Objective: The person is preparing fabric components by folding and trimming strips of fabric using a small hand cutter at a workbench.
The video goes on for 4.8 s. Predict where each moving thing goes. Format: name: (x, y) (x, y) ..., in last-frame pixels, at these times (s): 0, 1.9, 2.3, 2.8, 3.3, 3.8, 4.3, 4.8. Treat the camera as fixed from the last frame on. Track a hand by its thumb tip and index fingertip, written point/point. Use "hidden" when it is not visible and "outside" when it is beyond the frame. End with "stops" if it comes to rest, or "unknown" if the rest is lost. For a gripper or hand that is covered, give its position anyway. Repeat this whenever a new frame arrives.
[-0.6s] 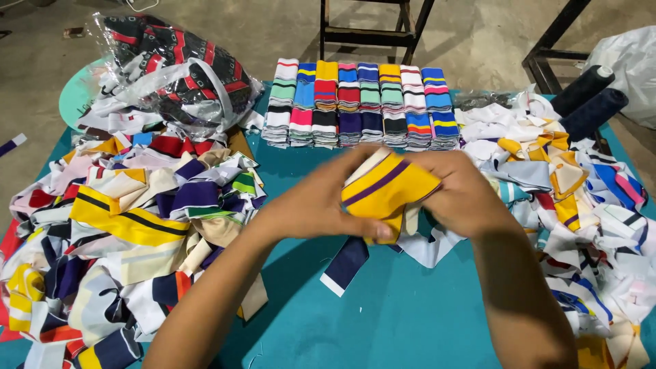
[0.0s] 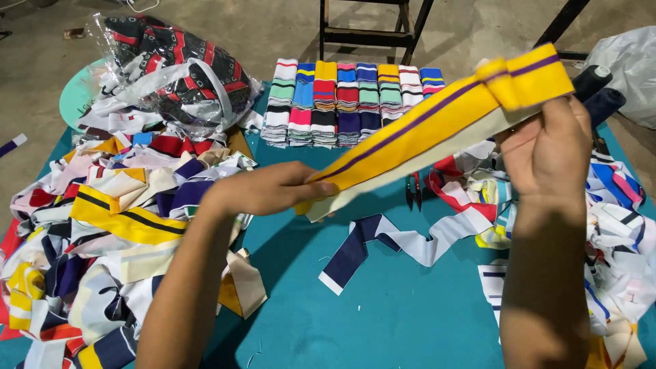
yellow and cream fabric strip with purple stripe: (436, 128) (163, 216) (345, 217) (345, 230) (446, 161) (364, 265) (361, 263) (356, 270)
navy and pale grey fabric strip: (395, 238) (514, 187) (521, 187) stops
left hand: (332, 191)/(328, 211) outside (361, 233)/(319, 243) (364, 236)/(353, 202) (342, 226)/(342, 218) (382, 234)/(389, 171) (385, 184)/(379, 183) (375, 171)/(364, 196)
right hand: (538, 79)/(522, 71) (604, 168)/(600, 160) (454, 192)/(444, 163) (369, 204)/(357, 200) (581, 103)/(573, 83) (445, 189)/(424, 168) (387, 201)/(382, 166) (378, 190)/(366, 184)

